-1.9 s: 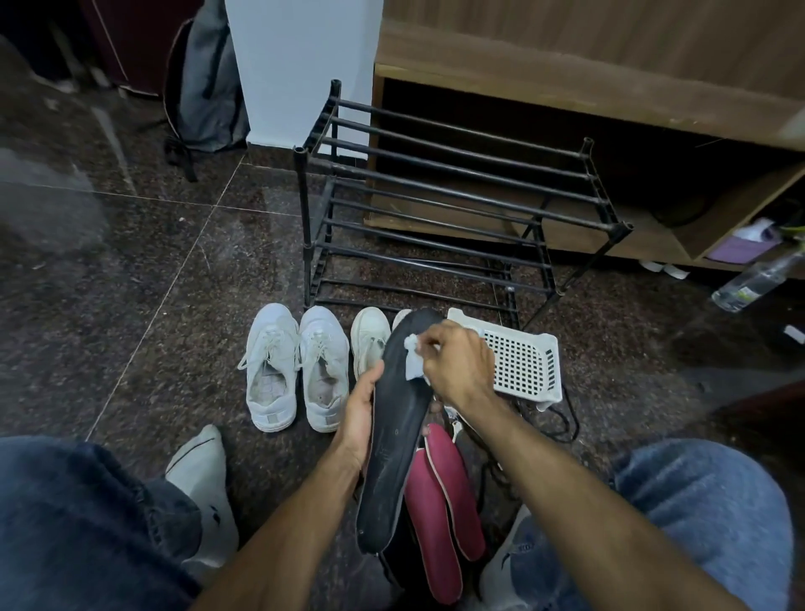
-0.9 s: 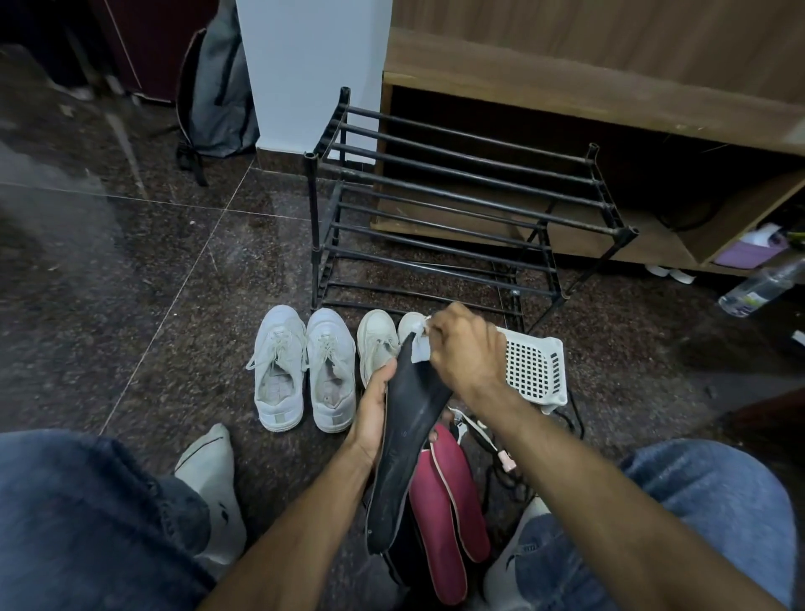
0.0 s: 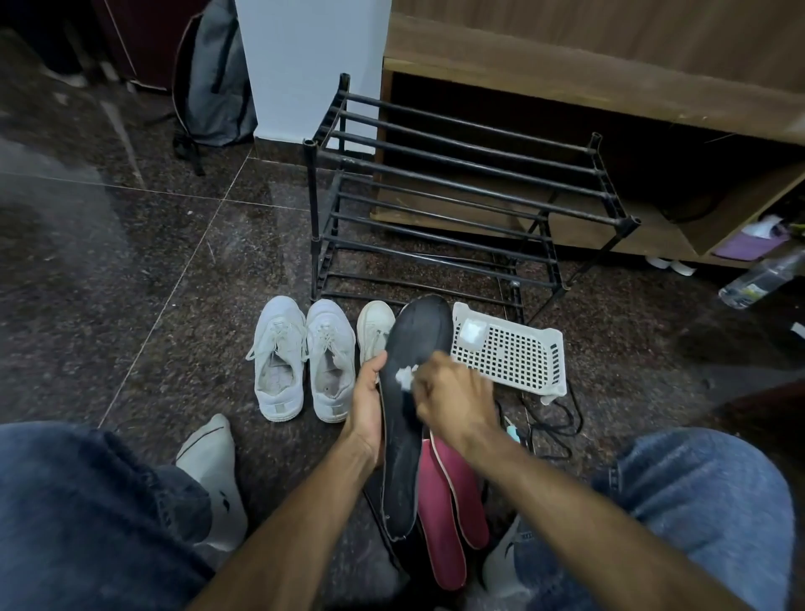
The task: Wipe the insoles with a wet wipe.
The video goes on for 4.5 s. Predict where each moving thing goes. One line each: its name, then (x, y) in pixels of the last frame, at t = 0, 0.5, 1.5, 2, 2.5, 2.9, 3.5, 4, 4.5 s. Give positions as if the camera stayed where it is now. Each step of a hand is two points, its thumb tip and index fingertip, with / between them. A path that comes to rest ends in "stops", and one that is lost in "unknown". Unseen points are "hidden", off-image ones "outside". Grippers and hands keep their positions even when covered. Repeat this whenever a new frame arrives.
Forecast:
black insole: (402, 416) (408, 421) (414, 435) (410, 426) (411, 423) (406, 422) stops
white wet wipe: (406, 377) (418, 360) (423, 337) (440, 333) (430, 361) (416, 352) (411, 365) (414, 354) (418, 347)
left hand: (389, 356)/(424, 368) (399, 363)/(434, 373) (419, 371)/(453, 386) (410, 356)/(445, 374) (401, 359)/(445, 372) (398, 356)/(439, 369) (393, 349)/(429, 359) (398, 347)/(439, 358) (396, 347)/(440, 367)
right hand: (422, 377)/(419, 386) (431, 359)/(428, 367) (430, 339)/(425, 340) (439, 340)/(446, 303) (439, 351)/(448, 350) (435, 379)/(413, 356) (431, 408)/(405, 370) (431, 356)/(419, 339) (428, 355)/(433, 346)

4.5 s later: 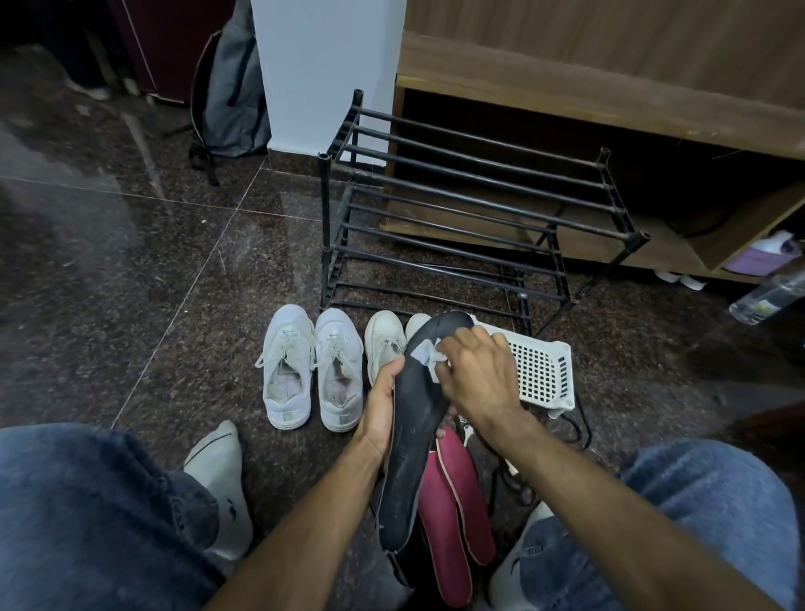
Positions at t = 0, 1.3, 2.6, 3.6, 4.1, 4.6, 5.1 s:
black insole: (414, 428) (407, 410) (405, 374) (388, 365) (381, 365) (384, 362) (400, 336)
white wet wipe: (428, 358) (404, 398) (388, 408) (383, 412) (378, 410) (382, 393) (394, 390)
left hand: (406, 357)/(449, 377) (387, 348)/(424, 355) (386, 348)/(425, 352) (364, 344)/(409, 342) (362, 341)/(405, 340) (370, 344)/(409, 344) (397, 345)/(431, 358)
right hand: (438, 366)/(442, 356) (412, 401)/(400, 376) (396, 409)/(381, 402) (406, 463)/(374, 419) (385, 454)/(373, 405) (382, 432)/(377, 383) (414, 428)/(392, 379)

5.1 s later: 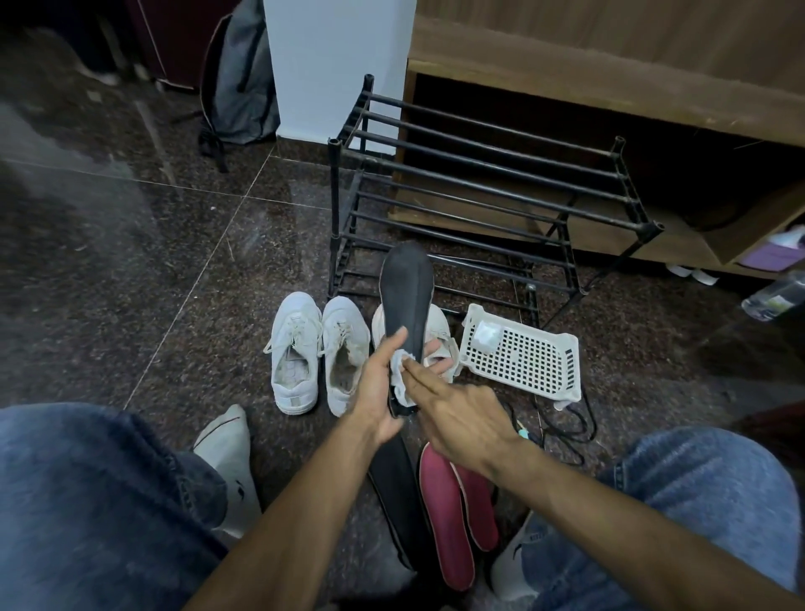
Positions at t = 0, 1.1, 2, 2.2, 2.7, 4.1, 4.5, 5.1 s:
black insole: (407, 322) (412, 324) (414, 328) (431, 329) (427, 337) (418, 378) (437, 399) (423, 411)
white wet wipe: (401, 375) (409, 362) (401, 391) (413, 381) (415, 386) (419, 355) (462, 313) (459, 323)
left hand: (404, 331)/(438, 345) (396, 336)/(435, 337) (396, 345)/(436, 349) (408, 351)/(445, 356) (406, 358)/(443, 362) (415, 356)/(444, 368) (436, 380)/(454, 380) (419, 366)/(453, 374)
right hand: (420, 413)/(400, 364) (409, 365)/(404, 353) (413, 393)/(405, 393) (423, 381)/(417, 380) (424, 384)/(419, 379) (428, 354)/(422, 355) (473, 315)/(466, 312) (469, 322)/(463, 319)

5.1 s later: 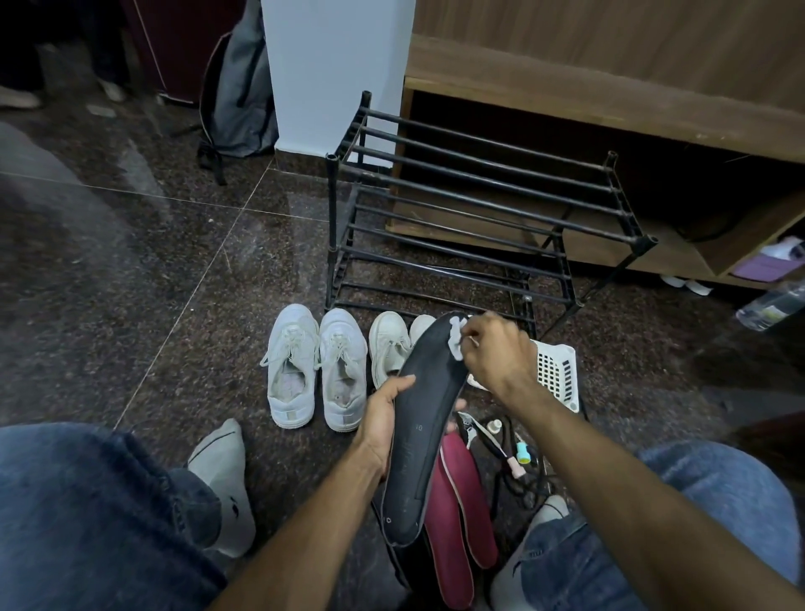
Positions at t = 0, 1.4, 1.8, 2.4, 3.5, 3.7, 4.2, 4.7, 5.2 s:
black insole: (421, 426) (424, 430) (421, 430) (413, 425) (406, 399) (408, 396) (408, 369) (404, 360) (397, 356)
white wet wipe: (457, 336) (445, 352) (454, 340) (417, 360) (408, 377) (419, 371) (396, 414) (396, 409) (398, 403)
left hand: (417, 380)/(451, 388) (421, 369)/(458, 387) (414, 364)/(450, 376) (401, 362)/(444, 375) (384, 346)/(428, 355) (413, 372)/(436, 373) (389, 362)/(432, 364) (383, 354)/(425, 357) (380, 353)/(426, 353)
right hand: (467, 336)/(460, 332) (456, 352)/(449, 349) (463, 340)/(459, 340) (427, 363)/(422, 365) (418, 375)/(413, 371) (428, 371)/(424, 369) (405, 410)/(403, 415) (405, 408)/(404, 410) (407, 399)/(405, 403)

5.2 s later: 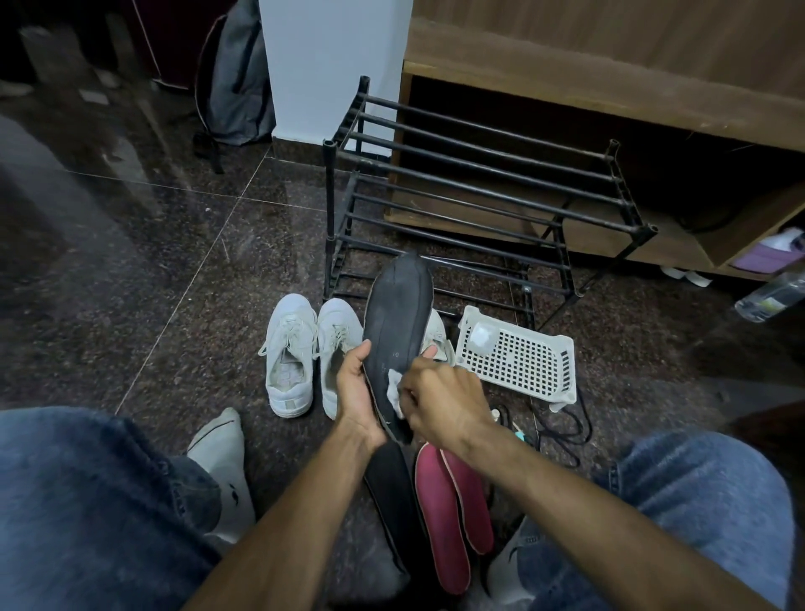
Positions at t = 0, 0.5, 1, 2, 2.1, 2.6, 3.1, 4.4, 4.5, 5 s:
black insole: (395, 345) (398, 348) (400, 353) (402, 352) (392, 352) (394, 344) (394, 356) (410, 380) (416, 383) (408, 471)
white wet wipe: (395, 392) (397, 387) (389, 383) (379, 377) (375, 416) (384, 388) (408, 397) (395, 375) (419, 339) (397, 380)
left hand: (377, 342)/(424, 342) (377, 342)/(427, 346) (379, 347)/(424, 347) (381, 344)/(426, 350) (372, 341)/(419, 345) (374, 340)/(416, 342) (375, 341)/(416, 342) (393, 355)/(423, 363) (410, 358)/(436, 364) (394, 347)/(423, 352)
right hand: (404, 388)/(403, 391) (404, 383)/(398, 386) (397, 385)/(389, 390) (390, 376)/(384, 382) (387, 416)/(382, 427) (395, 388)/(390, 393) (418, 397)/(416, 396) (402, 371)/(398, 371) (427, 331)/(423, 332) (406, 373)/(397, 371)

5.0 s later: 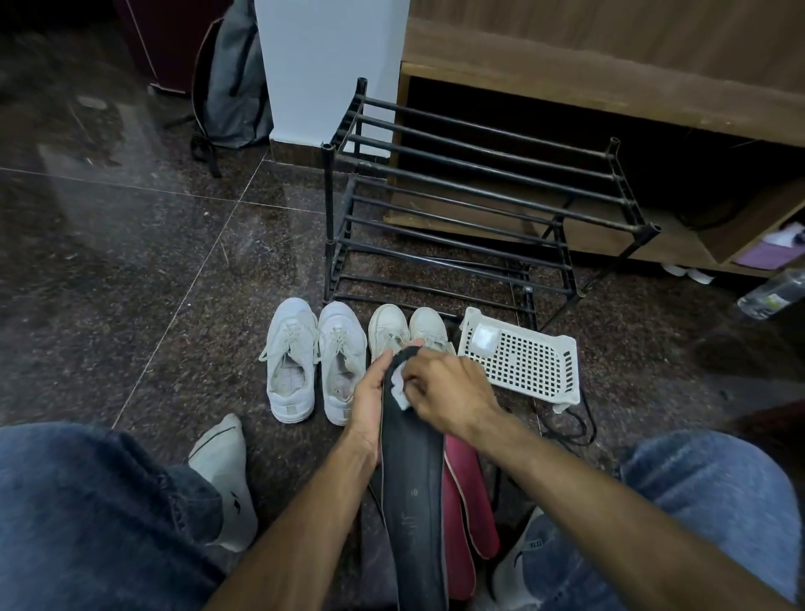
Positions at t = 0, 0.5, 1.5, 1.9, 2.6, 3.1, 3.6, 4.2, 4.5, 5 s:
black insole: (413, 479) (390, 454) (328, 508) (333, 510) (332, 512) (340, 525) stops
white wet wipe: (400, 385) (400, 426) (456, 464) (464, 472) (457, 474) (456, 460) (418, 388) (399, 430) (414, 384) (410, 467)
pink insole: (472, 493) (472, 493) (472, 493) (472, 493) (465, 492) (455, 475) (405, 403) (406, 384) (415, 380) (400, 370)
left hand: (396, 352)/(426, 356) (350, 351)/(382, 355) (315, 445)/(307, 445) (321, 449)/(308, 451) (333, 464)/(329, 458) (347, 463)/(348, 455) (401, 363)/(434, 385) (394, 359)/(436, 370) (402, 357)/(441, 363) (382, 341)/(426, 347)
right hand: (409, 378)/(400, 376) (407, 428)/(401, 429) (462, 457)/(464, 463) (465, 464)/(469, 477) (465, 460)/(471, 475) (456, 457)/(463, 468) (422, 389)/(417, 389) (407, 426)/(394, 418) (421, 375)/(414, 368) (412, 459)/(407, 458)

